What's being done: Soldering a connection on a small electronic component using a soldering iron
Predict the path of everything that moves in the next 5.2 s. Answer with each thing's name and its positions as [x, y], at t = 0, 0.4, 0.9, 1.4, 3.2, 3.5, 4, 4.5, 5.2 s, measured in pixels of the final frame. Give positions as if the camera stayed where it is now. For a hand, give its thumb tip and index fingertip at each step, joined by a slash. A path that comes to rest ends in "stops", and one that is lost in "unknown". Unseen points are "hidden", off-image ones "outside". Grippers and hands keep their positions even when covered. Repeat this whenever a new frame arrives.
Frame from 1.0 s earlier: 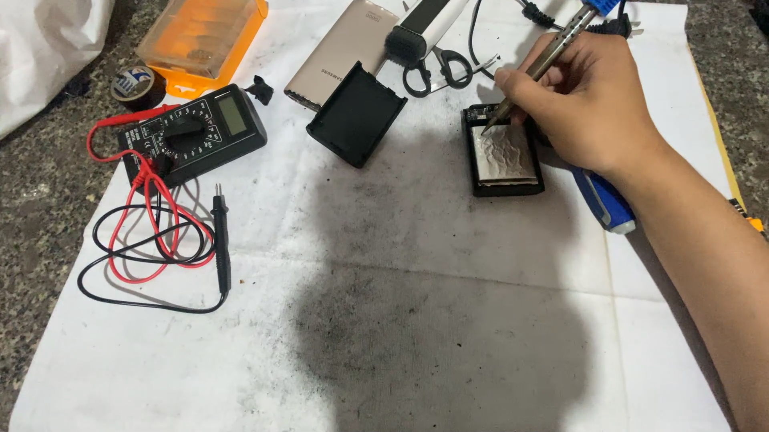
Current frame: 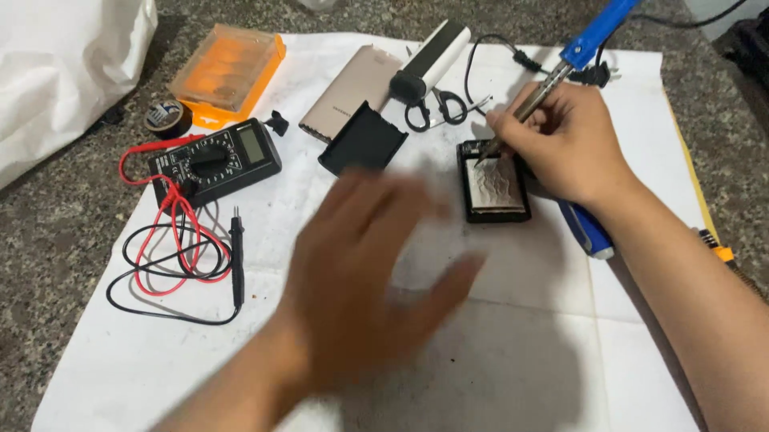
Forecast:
blue-handled soldering iron: [577, 54] [583, 58] [576, 55] [552, 42] [551, 45] [575, 73] [645, 121] [633, 141] [614, 145]
left hand: [476, 267]/[448, 219] [533, 204]/[494, 108] [504, 154]/[486, 156] [498, 147]/[485, 139] [500, 150]/[477, 150] [499, 156]/[497, 143] [529, 209]/[498, 112] [520, 230]/[496, 108] [516, 234]/[497, 106]
right hand: [492, 114]/[511, 145] [507, 115]/[517, 138] [498, 115]/[540, 150] [581, 195]/[572, 152] [610, 153]/[593, 143] [496, 130]/[540, 171] [533, 115]/[517, 130] [505, 138]/[515, 144] [497, 148]/[504, 151]

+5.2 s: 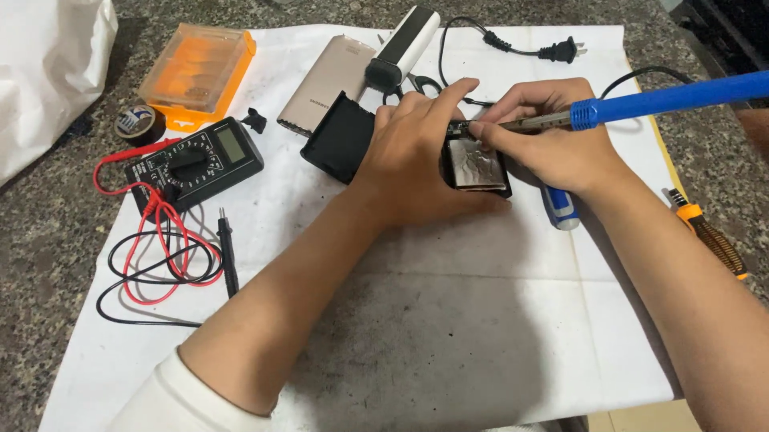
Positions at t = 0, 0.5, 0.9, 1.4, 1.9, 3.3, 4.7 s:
blue-handled soldering iron: [585, 114] [579, 113] [571, 104] [593, 90] [596, 94] [584, 107] [620, 106]
left hand: [501, 207]/[473, 85] [502, 198]/[472, 81] [504, 201]/[471, 76] [506, 209]/[473, 69] [504, 207]/[474, 70] [516, 189]/[473, 117] [506, 199]/[469, 122]
right hand: [476, 127]/[483, 129] [472, 125]/[478, 128] [467, 121]/[474, 126] [473, 111]/[488, 125] [484, 112]/[497, 129] [490, 120]/[492, 117] [518, 84]/[526, 114]

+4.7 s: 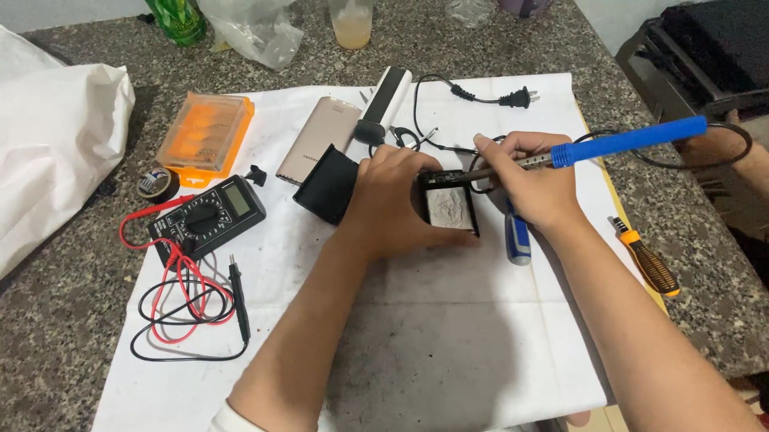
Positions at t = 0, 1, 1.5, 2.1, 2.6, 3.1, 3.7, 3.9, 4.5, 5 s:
blue-handled soldering iron: [562, 155] [557, 193] [553, 190] [543, 181] [547, 184] [552, 183] [556, 178] [554, 173] [551, 171] [562, 172]
open black power bank with silver battery: [449, 204] [453, 230] stops
left hand: [472, 239]/[437, 174] [469, 239]/[441, 200] [467, 232]/[444, 199] [470, 237]/[443, 207] [470, 233]/[443, 205] [482, 258]/[446, 204] [477, 248]/[442, 207] [475, 247]/[441, 207] [475, 248]/[441, 209] [472, 226]/[439, 202]
right hand: [478, 137]/[487, 163] [485, 155]/[483, 174] [478, 151]/[473, 176] [466, 151]/[466, 174] [467, 151]/[464, 173] [474, 145]/[466, 172] [480, 150]/[472, 188] [479, 147]/[471, 188] [478, 147]/[471, 185] [485, 145]/[475, 185]

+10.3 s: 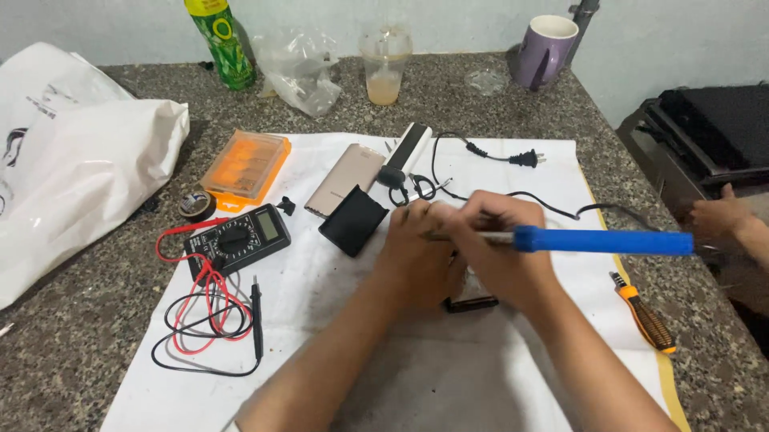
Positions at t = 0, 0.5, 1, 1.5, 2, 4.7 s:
blue-handled soldering iron: [526, 239] [395, 227] [332, 222] [358, 232] [452, 203] [500, 194]
open black power bank with silver battery: [470, 286] [474, 281] [477, 276] [481, 276] [461, 301] [475, 277]
left hand: [465, 254]/[447, 248] [438, 233]/[437, 241] [469, 239]/[453, 236] [478, 249]/[457, 244] [478, 243]/[457, 239] [468, 248]/[452, 239]
right hand: [447, 216]/[452, 237] [344, 237]/[380, 260] [325, 234]/[356, 259] [334, 230]/[371, 269] [384, 190]/[408, 250] unknown

